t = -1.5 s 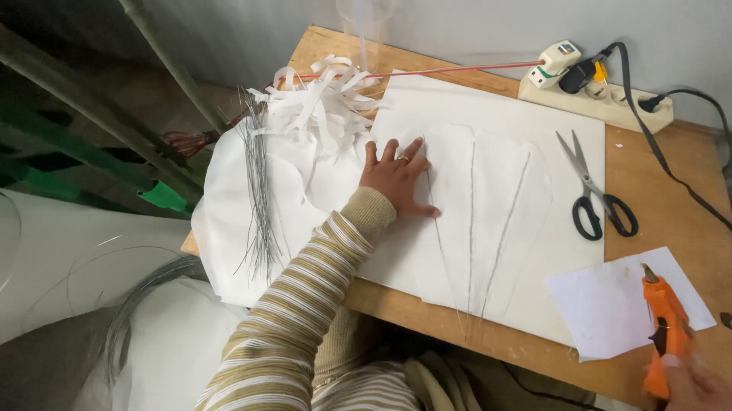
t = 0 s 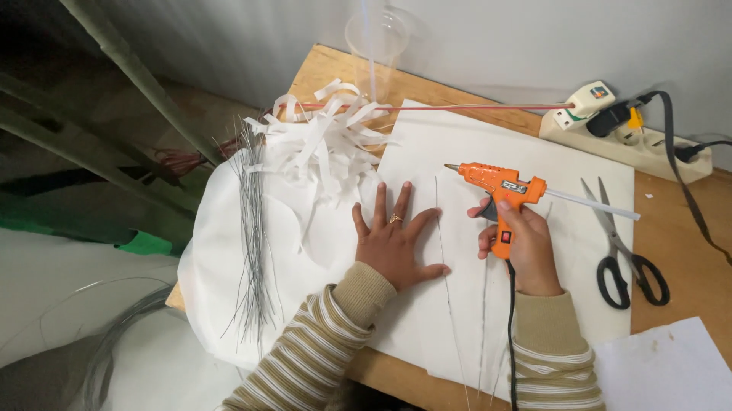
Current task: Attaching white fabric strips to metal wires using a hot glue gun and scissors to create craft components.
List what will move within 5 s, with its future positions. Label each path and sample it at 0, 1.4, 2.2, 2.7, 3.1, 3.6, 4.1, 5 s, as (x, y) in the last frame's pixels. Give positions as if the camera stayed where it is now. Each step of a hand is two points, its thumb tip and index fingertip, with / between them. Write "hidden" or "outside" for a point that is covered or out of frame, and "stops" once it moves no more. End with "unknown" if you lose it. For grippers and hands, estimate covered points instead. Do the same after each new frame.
orange hot glue gun: (506, 192) (478, 199) stops
right hand: (500, 201)/(484, 200) (476, 203)/(464, 216) (479, 204)/(468, 214) (478, 207)/(467, 217) (480, 211)/(469, 220) (481, 213)/(471, 224) stops

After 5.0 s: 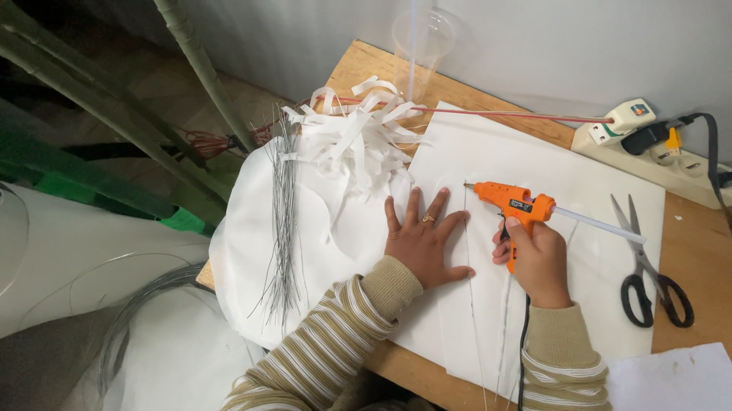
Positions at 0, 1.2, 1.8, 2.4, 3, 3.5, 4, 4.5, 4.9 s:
orange hot glue gun: (516, 207) (513, 213) (594, 331) (646, 357) (709, 388) stops
white fabric strip: hidden hidden hidden hidden hidden hidden (388, 111) (385, 121) (367, 137)
right hand: (511, 216)/(500, 232) (510, 218)/(499, 237) (591, 336)/(577, 355) unknown

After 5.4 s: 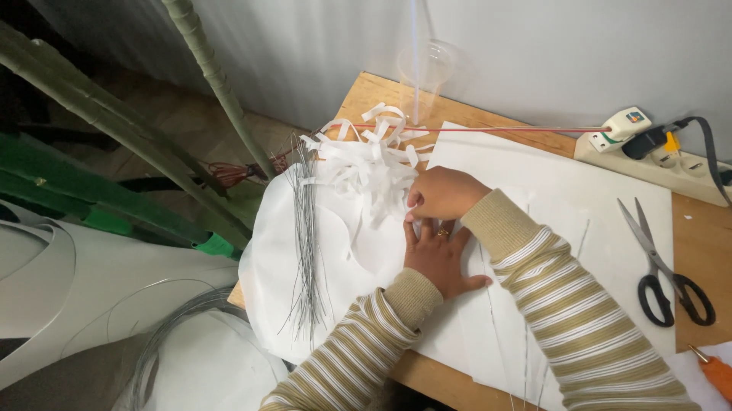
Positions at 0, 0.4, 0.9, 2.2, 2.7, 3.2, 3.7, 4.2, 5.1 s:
white fabric strip: (395, 200) (384, 181) (387, 166) (488, 144) (573, 250) (529, 257) (575, 371) (480, 282) (486, 269)
right hand: (413, 212)/(411, 208) (407, 176)/(408, 177) (417, 153)/(396, 151) (590, 109)/(583, 115) (649, 228)/(623, 225) (575, 211)/(572, 205) (627, 351)/(622, 352) (489, 216)/(485, 211) (482, 195)/(479, 188)

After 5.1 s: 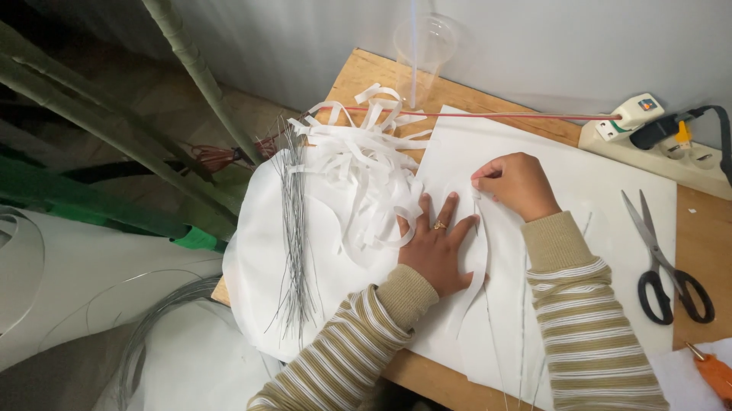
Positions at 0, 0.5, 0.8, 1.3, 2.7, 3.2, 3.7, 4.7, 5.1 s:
black-handled scissors: (658, 255) (658, 255) (658, 255) (658, 255) (658, 255) (658, 255) (658, 255) (687, 276) (715, 269)
white fabric strip: (482, 263) (483, 264) (482, 261) (482, 258) (480, 262) (474, 259) (480, 258) (484, 239) (498, 248)
left hand: (470, 276)/(473, 220) (468, 277)/(473, 222) (468, 276)/(472, 222) (468, 275)/(473, 221) (472, 274)/(471, 221) (462, 264)/(465, 207) (346, 162)/(384, 133) (464, 174)/(459, 179) (502, 184)/(480, 163)
right hand: (480, 186)/(477, 179) (498, 194)/(487, 185) (504, 198)/(478, 189) (501, 193)/(482, 181) (498, 204)/(478, 198) (496, 219)/(476, 192) (564, 311)/(552, 299) (673, 307)/(679, 280) (671, 313)/(656, 292)

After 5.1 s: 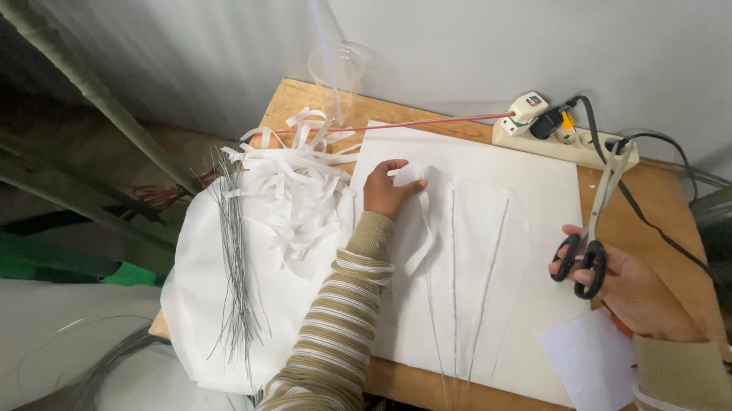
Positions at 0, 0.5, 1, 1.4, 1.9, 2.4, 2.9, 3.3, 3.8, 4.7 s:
black-handled scissors: (592, 226) (461, 184) (448, 173) (452, 177) (454, 180) (458, 184) (465, 184) (472, 186) (477, 188) (471, 187)
white fabric petal with wires: (455, 271) (453, 268) (451, 258) stops
left hand: (424, 182)/(405, 166) (419, 182)/(408, 162) (427, 182)/(415, 157) (427, 175)/(416, 159) (427, 176)/(418, 160) (428, 178)/(419, 163) (430, 180)/(421, 162) (433, 185)/(427, 164) (433, 190)/(429, 165) (429, 185)/(423, 163)
right hand: (571, 272)/(560, 256) (457, 230)/(465, 180) (460, 213)/(450, 170) (467, 212)/(448, 171) (472, 211)/(451, 179) (479, 211)/(456, 186) (484, 207)/(462, 191) (495, 213)/(472, 193) (502, 212)/(479, 191) (492, 210)/(470, 197)

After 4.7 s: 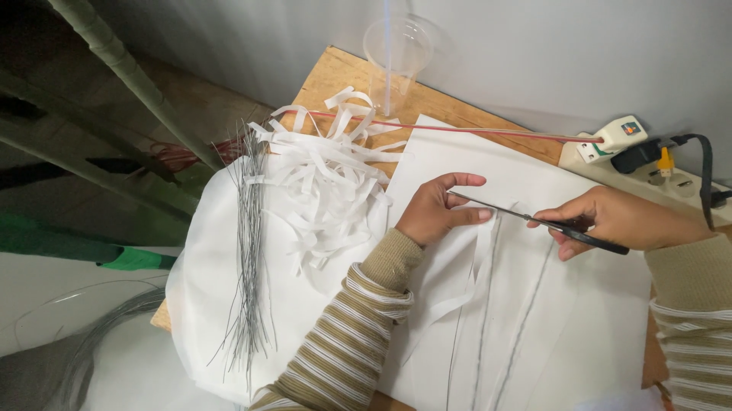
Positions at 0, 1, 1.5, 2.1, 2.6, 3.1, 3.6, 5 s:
orange hot glue gun: outside outside outside outside outside outside outside (624, 276)
black-handled scissors: (530, 218) (639, 276) (631, 277) stops
white fabric strip: (476, 280) (451, 275) (450, 273) (446, 278) stops
left hand: (488, 217)/(483, 185) (430, 195)/(438, 190) (445, 212)/(441, 201) (438, 218)/(439, 196) (456, 221)/(441, 203) (450, 220)/(439, 200) (438, 208)/(434, 189) (444, 217)/(437, 187)
right hand: (555, 256)/(528, 232) (616, 296)/(651, 321) (613, 303)/(649, 323) (525, 228)/(511, 198) outside/(612, 376) outside outside (629, 328)/(611, 321)

